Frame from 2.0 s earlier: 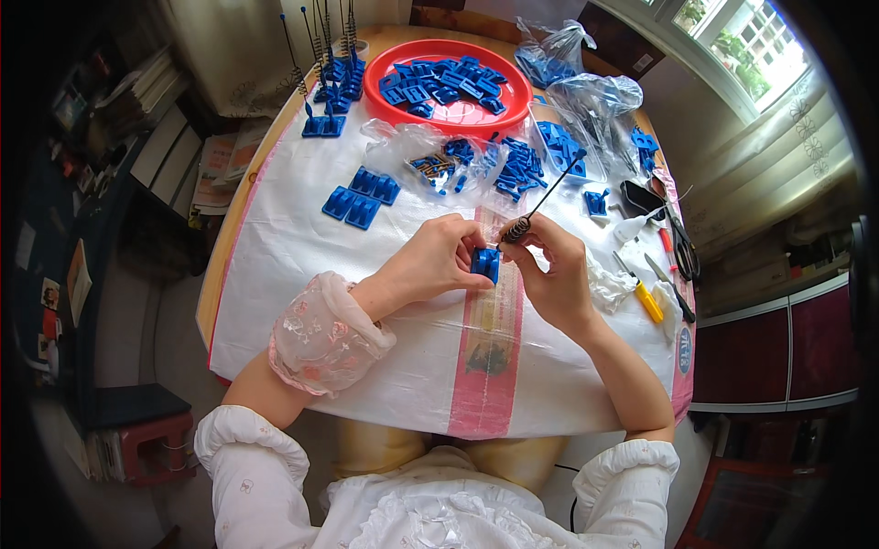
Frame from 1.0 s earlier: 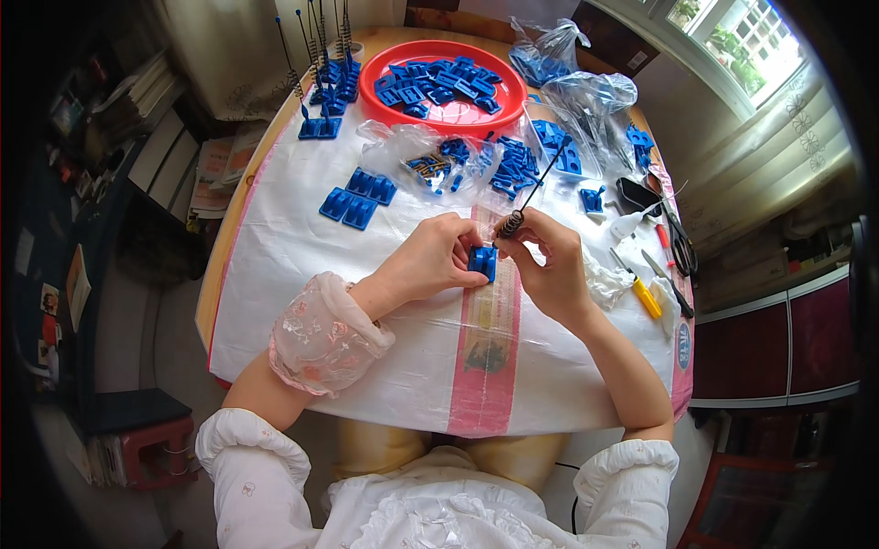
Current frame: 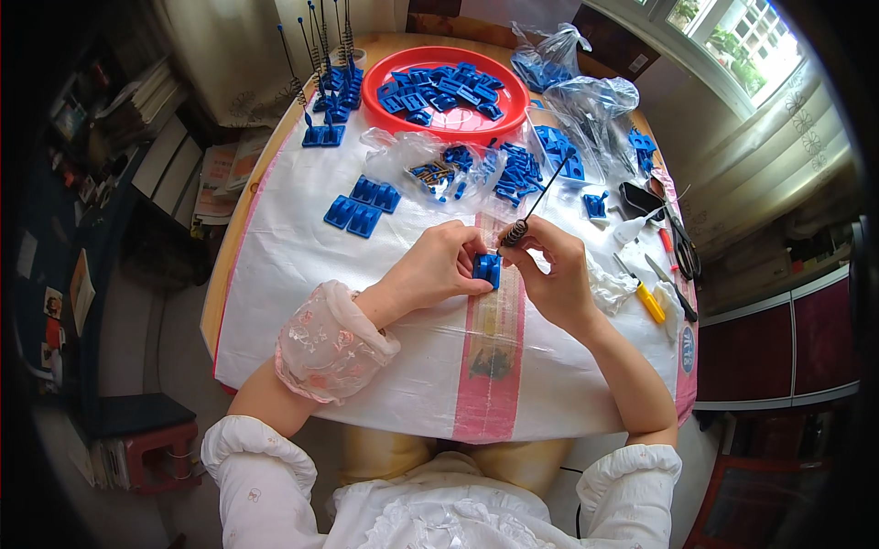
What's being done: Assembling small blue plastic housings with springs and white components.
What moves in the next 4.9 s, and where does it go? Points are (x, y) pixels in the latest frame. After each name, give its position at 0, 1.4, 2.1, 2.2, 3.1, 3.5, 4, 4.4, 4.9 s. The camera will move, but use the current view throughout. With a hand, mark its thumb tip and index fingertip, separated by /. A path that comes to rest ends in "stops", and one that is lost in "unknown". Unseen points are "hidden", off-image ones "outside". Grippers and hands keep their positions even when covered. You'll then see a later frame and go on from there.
black spring rod with blue tip: (522, 225) (523, 225) (523, 221) (522, 220) (515, 214) (519, 210) (516, 208) stops
left hand: (487, 285)/(482, 258) (500, 259)/(507, 235) (502, 253)/(505, 237) (500, 253)/(505, 239) (499, 250)/(509, 228) (501, 250)/(507, 231) (501, 250)/(506, 231) (502, 245)/(505, 230) (502, 242)/(506, 227)
right hand: (508, 249)/(507, 241) (507, 253)/(516, 242) (510, 250)/(510, 231) (506, 253)/(505, 226) (542, 245)/(539, 224) (512, 219)/(510, 217) (513, 217)/(509, 213) stops

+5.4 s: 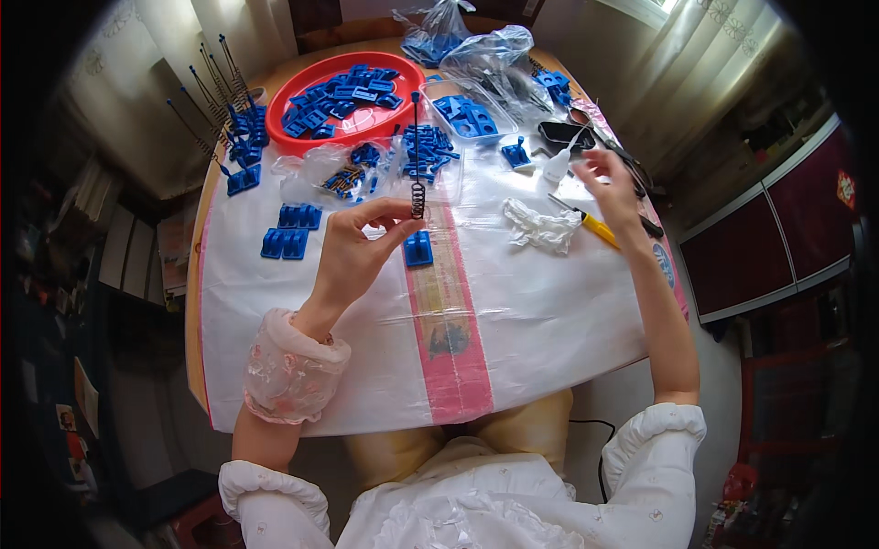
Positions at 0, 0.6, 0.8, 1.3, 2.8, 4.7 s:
white glue bottle with thin nozzle: (556, 167) (563, 156) (571, 183) (602, 264) (543, 207) (547, 204)
right hand: (571, 166)/(583, 158) (554, 155)/(553, 154) (566, 179)/(565, 167) (606, 257)/(600, 247) (550, 189)/(533, 196) (552, 187)/(537, 190)

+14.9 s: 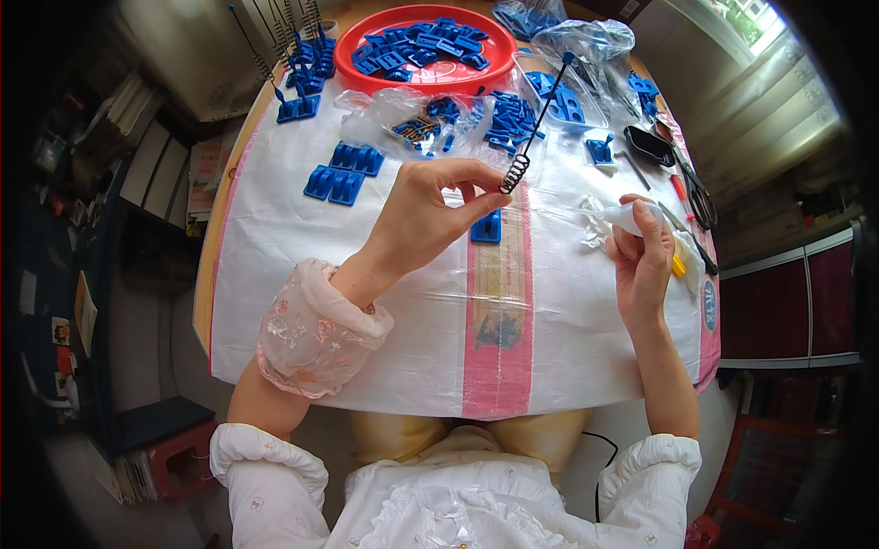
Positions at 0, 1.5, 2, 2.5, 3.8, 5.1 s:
black spring rod with blue tip: hidden (522, 157) (522, 158) hidden (519, 160) (499, 162)
white glue bottle with thin nozzle: hidden (634, 218) (635, 218) (637, 217) (669, 205) (643, 176)

